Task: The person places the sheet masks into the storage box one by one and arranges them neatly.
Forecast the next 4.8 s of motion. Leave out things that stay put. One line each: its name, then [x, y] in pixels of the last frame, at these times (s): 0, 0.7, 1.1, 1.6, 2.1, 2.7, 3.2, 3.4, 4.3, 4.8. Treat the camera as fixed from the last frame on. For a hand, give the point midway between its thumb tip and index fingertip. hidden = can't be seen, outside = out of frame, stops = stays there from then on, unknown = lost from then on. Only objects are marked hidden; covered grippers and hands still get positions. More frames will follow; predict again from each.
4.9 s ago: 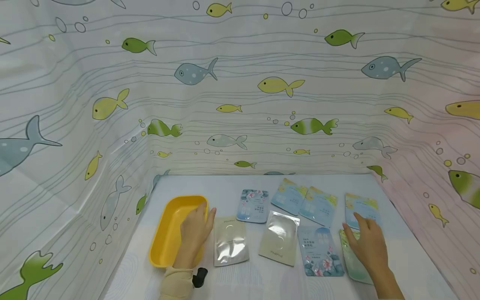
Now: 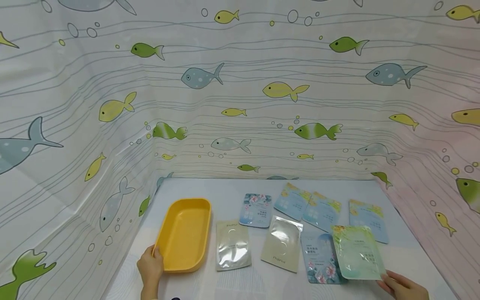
green sheet mask packet: hidden [308, 231] [282, 227] [262, 225] [240, 225] [212, 228] [201, 230] [198, 231] [187, 243] [186, 245]

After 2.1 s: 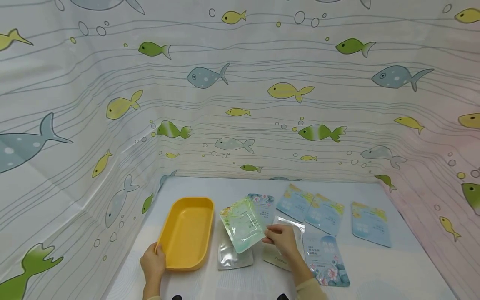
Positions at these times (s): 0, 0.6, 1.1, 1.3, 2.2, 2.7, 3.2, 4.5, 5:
green sheet mask packet: [242, 225] [214, 227] [204, 229] [200, 230] [189, 241] [188, 243] stops
right hand: [261, 232] [231, 231] [216, 230] [210, 231] [197, 245] [193, 252] [194, 256] [220, 245] [241, 244]

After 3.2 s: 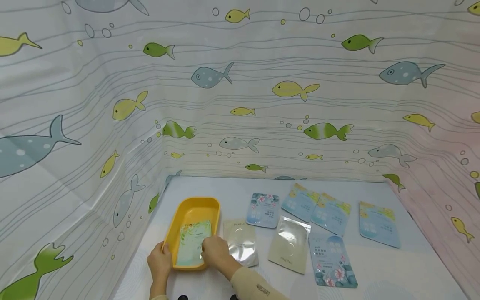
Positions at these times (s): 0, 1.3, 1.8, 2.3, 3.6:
right hand: [199, 255] [225, 245] [246, 243] [262, 249] [318, 268]

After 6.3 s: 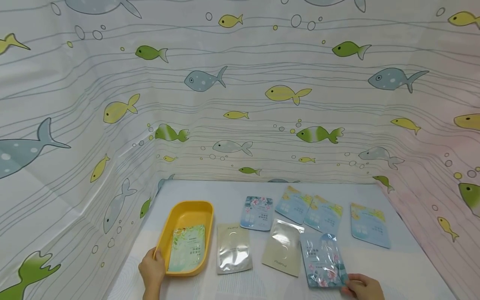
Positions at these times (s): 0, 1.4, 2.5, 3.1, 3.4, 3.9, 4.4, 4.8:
blue floral sheet mask packet: [324, 260] [270, 240] [233, 242] [220, 243] [215, 242] [202, 243] [196, 243] [193, 245]
right hand: [343, 285] [289, 255] [251, 249] [238, 251] [231, 250] [215, 249] [206, 250] [203, 253]

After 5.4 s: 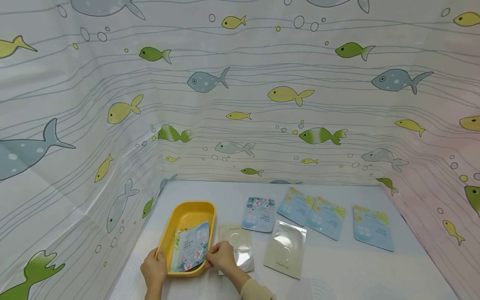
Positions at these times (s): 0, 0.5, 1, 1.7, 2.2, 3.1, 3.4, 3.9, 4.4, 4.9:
right hand: [202, 258] [203, 257] [220, 257] [251, 261] [269, 259] [296, 266] [294, 269] [295, 273] stops

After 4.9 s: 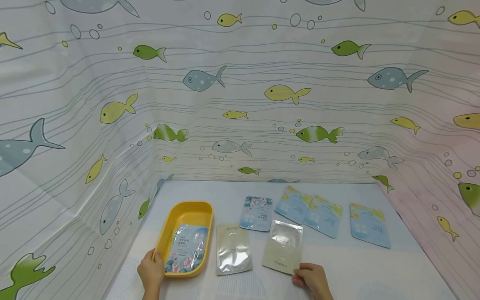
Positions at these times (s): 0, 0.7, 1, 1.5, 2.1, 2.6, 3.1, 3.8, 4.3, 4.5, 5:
shiny beige sheet mask packet: [283, 247] [284, 248] [282, 246] [284, 238] [250, 231] [219, 235] [207, 238] [198, 239] [186, 247] stops
right hand: [294, 272] [297, 269] [297, 265] [297, 258] [262, 248] [234, 247] [220, 252] [208, 251] [198, 256] [196, 258] [194, 259]

